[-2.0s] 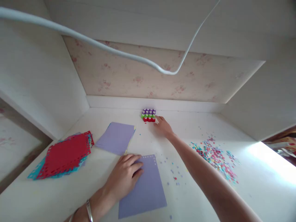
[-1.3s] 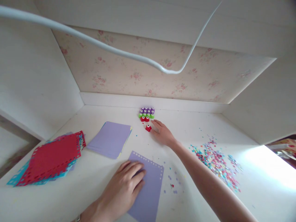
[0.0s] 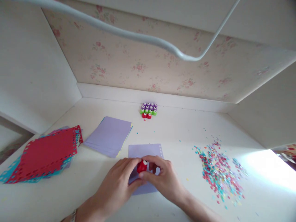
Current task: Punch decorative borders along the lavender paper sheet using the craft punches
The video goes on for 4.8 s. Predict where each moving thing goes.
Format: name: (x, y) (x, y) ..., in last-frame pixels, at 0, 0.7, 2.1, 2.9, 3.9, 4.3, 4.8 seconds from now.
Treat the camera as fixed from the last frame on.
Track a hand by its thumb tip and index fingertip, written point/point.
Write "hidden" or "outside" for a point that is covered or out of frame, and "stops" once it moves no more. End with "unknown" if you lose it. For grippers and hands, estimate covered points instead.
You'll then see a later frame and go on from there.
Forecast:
lavender paper sheet with punched border: (145, 158) (156, 172) (160, 160) (156, 166) stops
red craft punch: (142, 166) (134, 166) (137, 166) (139, 169) (140, 172) stops
left hand: (141, 177)/(142, 163) (137, 171)/(139, 163) (137, 170)/(141, 162) (140, 174)/(141, 164) (138, 176)/(144, 169) (138, 177)/(143, 169) (146, 169)/(147, 172)
right hand: (138, 175)/(139, 163) (163, 158)/(161, 144) (171, 156)/(166, 154) (165, 162)/(165, 152) (156, 176)/(152, 164) stops

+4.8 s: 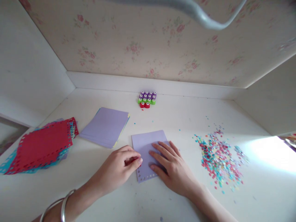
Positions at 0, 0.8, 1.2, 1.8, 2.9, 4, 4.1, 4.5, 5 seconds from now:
red craft punch: (137, 162) (139, 163) (139, 164) (128, 163) (174, 132) (186, 130) stops
red craft punch: (147, 105) (147, 105) (147, 105) (147, 105) (147, 105) (147, 105) (147, 105) (146, 108) (132, 149)
left hand: (142, 159)/(143, 162) (145, 160)/(137, 163) (150, 163)/(139, 164) (132, 158)/(132, 166) (139, 164)/(145, 159) (137, 166)/(146, 166) (137, 167)/(146, 166) (137, 165)/(145, 166) (122, 154)/(131, 145)
right hand: (154, 165)/(149, 153) (155, 165)/(150, 153) (155, 166)/(150, 154) (155, 166)/(150, 155) (175, 135)/(173, 131) (153, 114)/(151, 110) (147, 110)/(146, 103) (147, 108)/(143, 106) (132, 152)/(128, 146)

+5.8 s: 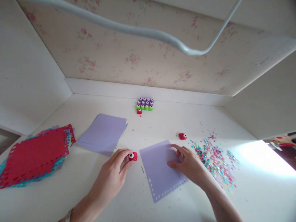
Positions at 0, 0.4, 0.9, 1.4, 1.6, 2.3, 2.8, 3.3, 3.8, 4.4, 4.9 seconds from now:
lavender paper sheet with punched border: (163, 169) (165, 173) (163, 167) (163, 161) (162, 163) stops
right hand: (171, 161)/(169, 148) (175, 162)/(170, 144) (171, 158)/(169, 148) (170, 155)/(167, 148) (169, 155)/(166, 149) stops

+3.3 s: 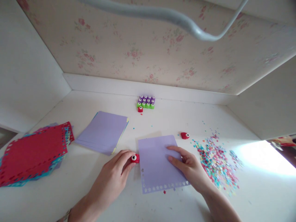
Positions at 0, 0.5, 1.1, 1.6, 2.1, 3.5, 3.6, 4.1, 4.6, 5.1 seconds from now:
lavender paper sheet with punched border: (161, 164) (162, 164) (161, 165) (161, 164) (159, 165) (154, 164) stops
red craft punch: (135, 158) (135, 158) (135, 157) (135, 158) (137, 159) (138, 165) (138, 165) (139, 166) (142, 165) (144, 165)
left hand: (133, 163)/(137, 156) (133, 162)/(136, 155) (133, 162)/(135, 155) (132, 162)/(135, 156) (135, 163)/(139, 156) (134, 169)/(141, 163) (135, 170)/(140, 162) (143, 161)/(145, 168) (146, 162)/(140, 166) (150, 162)/(139, 166)
right hand: (168, 156)/(166, 149) (169, 156)/(166, 149) (170, 157)/(166, 150) (169, 157)/(167, 150) (167, 158)/(164, 151) (160, 168)/(154, 155) stops

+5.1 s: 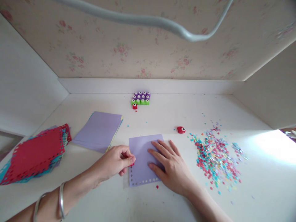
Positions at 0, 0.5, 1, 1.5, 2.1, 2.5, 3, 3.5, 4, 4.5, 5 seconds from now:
red craft punch: (132, 162) (120, 160) (127, 162) (135, 163) (189, 126) (189, 128) stops
red craft punch: (135, 107) (135, 107) (135, 107) (135, 107) (135, 107) (135, 107) (135, 107) (135, 107) (136, 110) (124, 151) (126, 154)
left hand: (139, 158)/(130, 162) (126, 154)/(125, 160) (125, 166)/(127, 149) (129, 169)/(131, 157) (125, 168)/(130, 161) (123, 167)/(129, 161) (123, 165)/(130, 160) (124, 170)/(133, 171) (128, 171)/(133, 169) (117, 158)/(118, 146) (121, 159)/(127, 150)
right hand: (153, 164)/(148, 151) (152, 164)/(148, 151) (149, 167)/(145, 151) (138, 169)/(133, 162) (190, 130)/(190, 126) (187, 129)/(189, 129) (188, 131)/(185, 128) (144, 118)/(139, 112) (133, 112)/(129, 111) (120, 155)/(114, 140) (151, 148)/(153, 133)

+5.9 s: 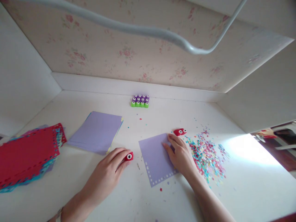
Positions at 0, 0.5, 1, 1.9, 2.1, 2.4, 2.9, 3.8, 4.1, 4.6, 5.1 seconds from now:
lavender paper sheet with punched border: (158, 158) (158, 153) (158, 153) (155, 159) (154, 159) (154, 159) (154, 160) (148, 164) stops
red craft punch: (129, 157) (129, 157) (128, 155) (129, 155) (129, 156) (130, 157) (131, 158) (131, 160) stops
left hand: (129, 162)/(132, 154) (129, 161)/(132, 154) (128, 160)/(130, 153) (128, 159)/(131, 152) (128, 159)/(131, 152) (130, 161)/(133, 153) (129, 162)/(134, 154) (129, 163)/(135, 156) (129, 163)/(135, 157) (132, 159)/(136, 156) (134, 161)/(137, 158)
right hand: (165, 143)/(165, 137) (168, 140)/(171, 132) (165, 144)/(165, 140) (162, 146)/(160, 141) (161, 146)/(160, 142) (160, 147)/(159, 144) (161, 147)/(160, 143) (150, 166)/(144, 155) stops

